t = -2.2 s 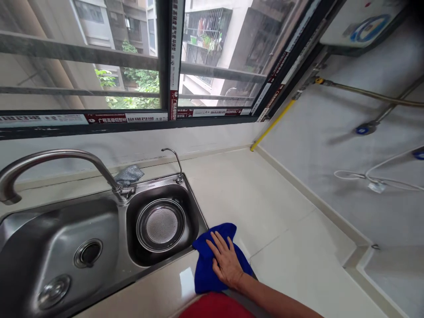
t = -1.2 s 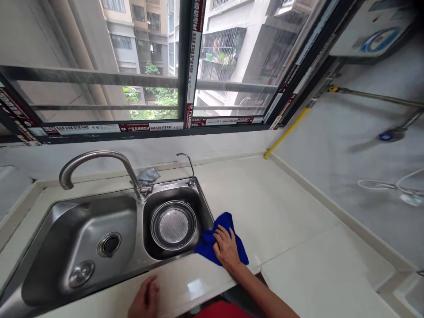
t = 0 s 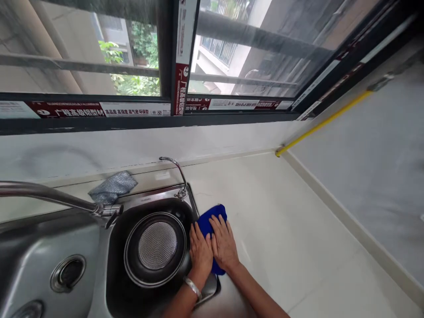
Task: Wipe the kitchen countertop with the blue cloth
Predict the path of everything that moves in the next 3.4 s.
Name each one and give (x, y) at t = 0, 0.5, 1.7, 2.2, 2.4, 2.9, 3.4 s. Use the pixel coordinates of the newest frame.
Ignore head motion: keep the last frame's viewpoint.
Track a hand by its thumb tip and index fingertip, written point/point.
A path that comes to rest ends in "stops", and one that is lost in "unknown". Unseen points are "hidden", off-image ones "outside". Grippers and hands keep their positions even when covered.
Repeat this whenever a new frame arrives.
blue cloth: (212, 234) (200, 201) (219, 277) (198, 314) outside outside (93, 317)
left hand: (206, 235)/(195, 225) (197, 201)/(187, 198) (202, 266)/(197, 253) unknown
right hand: (212, 236)/(209, 220) (202, 200)/(197, 189) (229, 285)/(227, 268) (206, 302)/(203, 287) outside/(174, 314) (215, 300)/(207, 290) (221, 289)/(217, 282)

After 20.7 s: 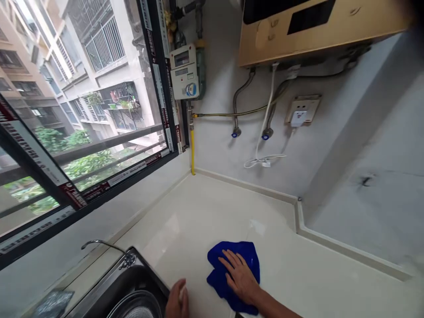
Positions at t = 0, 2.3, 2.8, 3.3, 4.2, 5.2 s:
blue cloth: (234, 272) (190, 195) (169, 233) (206, 254) (294, 268) (226, 199)
right hand: (227, 275)/(218, 258) (182, 195)/(184, 189) (163, 242)/(157, 231) (202, 275)/(190, 263) (277, 256)/(277, 244) (217, 195)/(222, 190)

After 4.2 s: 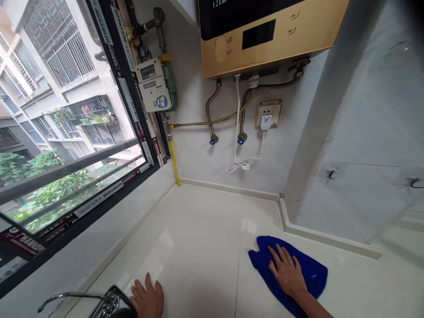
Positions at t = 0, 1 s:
blue cloth: (289, 273) (215, 209)
right hand: (271, 262)/(270, 249) (205, 206)/(210, 200)

